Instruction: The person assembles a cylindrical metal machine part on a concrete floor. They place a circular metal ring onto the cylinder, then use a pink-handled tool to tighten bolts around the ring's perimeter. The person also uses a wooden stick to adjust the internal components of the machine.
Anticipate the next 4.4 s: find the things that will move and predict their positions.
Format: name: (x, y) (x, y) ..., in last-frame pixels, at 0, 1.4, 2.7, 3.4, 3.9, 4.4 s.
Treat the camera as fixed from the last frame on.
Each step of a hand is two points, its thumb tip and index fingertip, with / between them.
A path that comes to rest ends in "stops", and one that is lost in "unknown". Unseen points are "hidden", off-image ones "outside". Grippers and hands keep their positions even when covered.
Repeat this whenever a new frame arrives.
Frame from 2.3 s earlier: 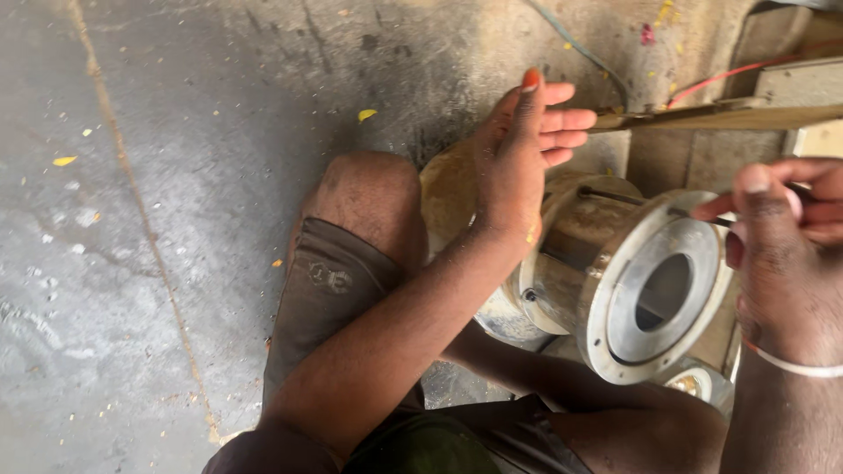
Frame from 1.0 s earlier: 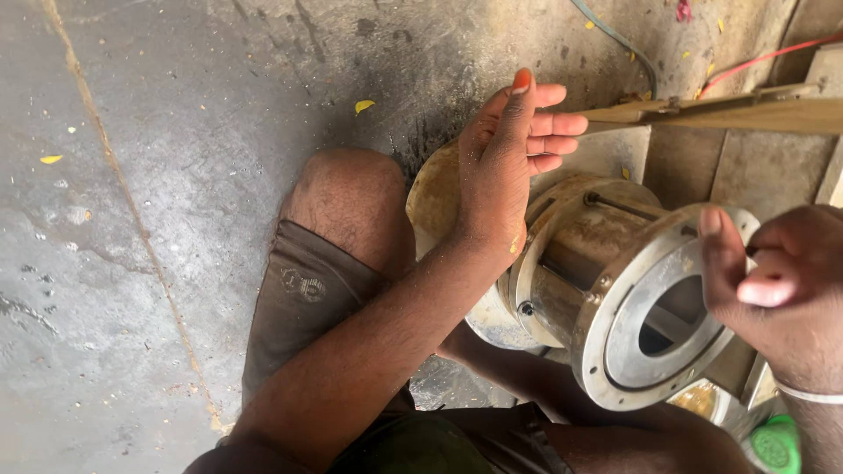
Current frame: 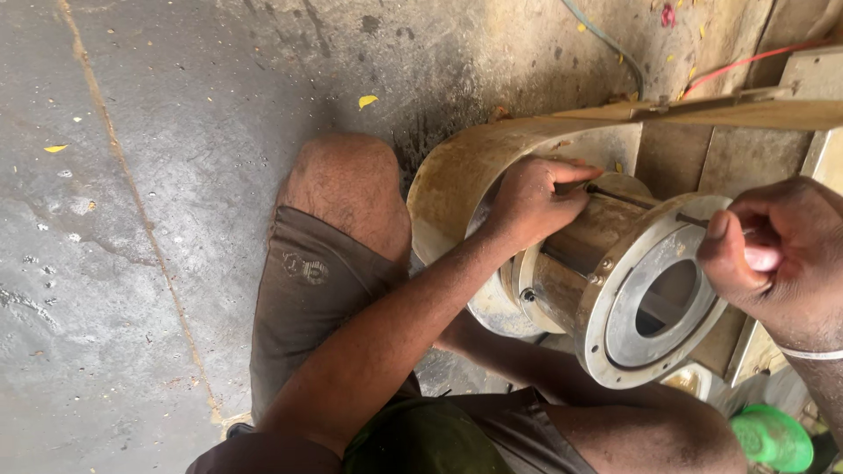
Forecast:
pink-handled T hex key: (751, 248) (677, 221) (713, 235) (694, 218) stops
right hand: (707, 218)/(732, 223) (747, 200)/(749, 243) (766, 212)/(749, 234) (699, 270)/(730, 220) (696, 261)/(731, 231) (668, 285)/(721, 209)

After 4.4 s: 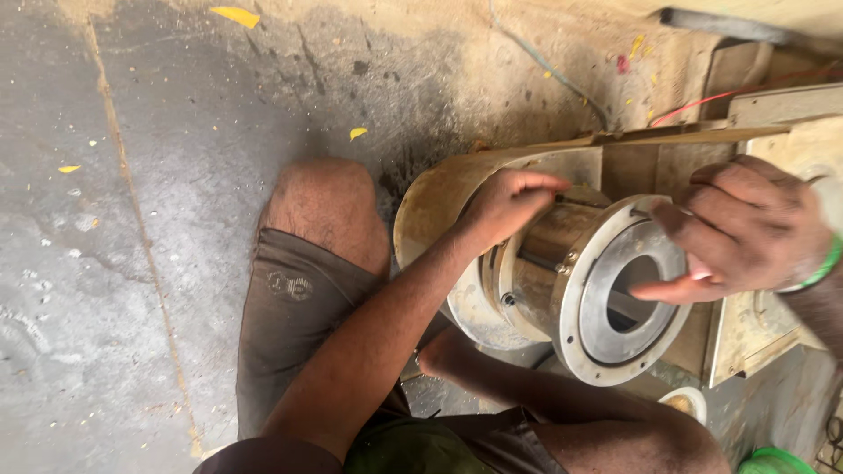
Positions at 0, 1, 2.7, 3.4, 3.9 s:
pink-handled T hex key: (645, 215) (663, 226) outside (728, 310) (780, 328)
left hand: (551, 196)/(563, 180) (557, 195)/(560, 190) (546, 196)/(544, 199) (507, 157)/(522, 146) (769, 249)/(801, 240)
right hand: (629, 278)/(666, 206) (685, 249)/(685, 225) outside (706, 300)/(733, 305) (782, 337)/(769, 338)

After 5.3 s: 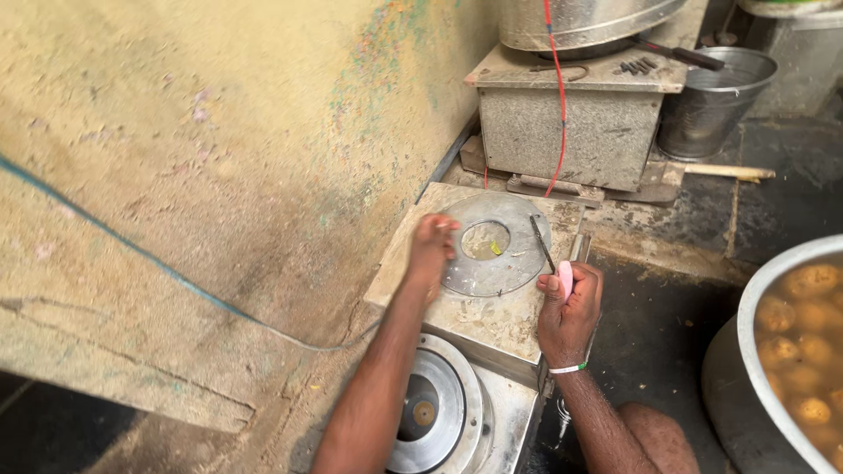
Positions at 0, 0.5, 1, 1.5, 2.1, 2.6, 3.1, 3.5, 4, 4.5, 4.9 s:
pink-handled T hex key: (553, 266) (558, 269) (564, 269) (514, 277) (507, 281) stops
circular metal ring cover: (490, 244) (487, 243) (466, 290) (401, 254) (397, 418) (410, 404) (411, 411) (409, 412) (406, 412) (396, 416) (396, 416)
small steel bolt: hidden hidden hidden (318, 248) (340, 396) outside outside outside hidden hidden hidden
left hand: (444, 222)/(454, 224) (488, 323)/(476, 260) (438, 361)/(443, 321) (349, 231)/(346, 239) (311, 406)/(327, 409) (376, 450)/outside (394, 461)/outside (397, 463)/outside (374, 472)/outside (384, 424)/(395, 389) (431, 421)/(430, 381)
right hand: (551, 273)/(564, 273) (554, 279)/(566, 272) (554, 282)/(565, 272) (498, 289)/(518, 259) (466, 439)/(483, 363) (422, 358)/(423, 330) (419, 378)/(413, 347) (421, 377)/(417, 343) (422, 380)/(417, 346) (449, 430)/(443, 392) (483, 471)/(468, 428)

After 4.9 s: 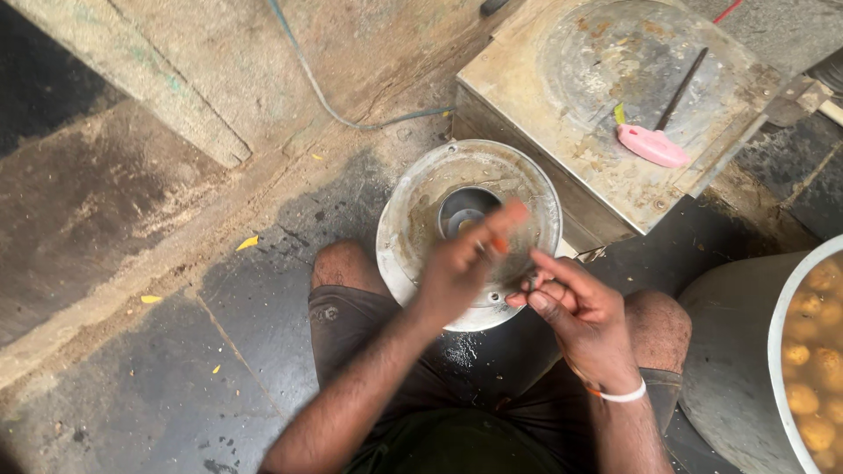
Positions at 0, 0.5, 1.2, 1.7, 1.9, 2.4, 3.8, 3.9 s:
small steel bolt: (532, 279) (502, 295) hidden hidden hidden hidden hidden hidden
left hand: (507, 240)/(515, 201) (422, 127)/(432, 125) (427, 119)/(434, 113) (439, 134)/(442, 132) (450, 134)/(451, 130) (456, 130)/(455, 128) (453, 136)/(458, 113) (445, 137)/(452, 101)
right hand: (533, 301)/(534, 261) (511, 298)/(518, 290) (486, 281)/(493, 277) (487, 295)/(495, 295) (487, 300)/(493, 301) (490, 296)/(496, 297) stops

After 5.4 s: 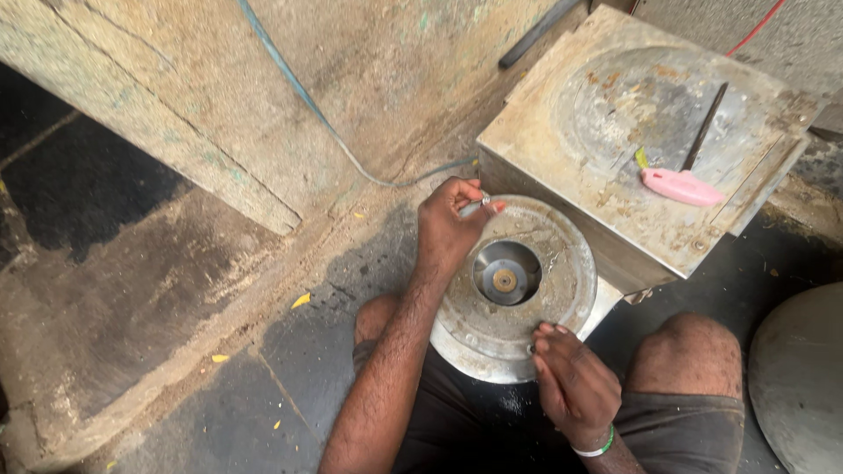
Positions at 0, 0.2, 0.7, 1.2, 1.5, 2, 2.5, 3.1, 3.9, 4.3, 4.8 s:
small steel bolt: (532, 349) (565, 350) (540, 355) (539, 356) (536, 353) (536, 353) (537, 354) (538, 353) (537, 355) (537, 355) (529, 357)
right hand: (535, 346)/(540, 341) (534, 351)/(541, 344) (535, 377)/(545, 346) (539, 379)/(538, 352) (536, 380)/(534, 347) (534, 372)/(532, 352) (525, 381)/(542, 349) (526, 369)/(539, 353) (522, 373)/(539, 347) (527, 378)/(535, 347) (534, 373)/(527, 349)

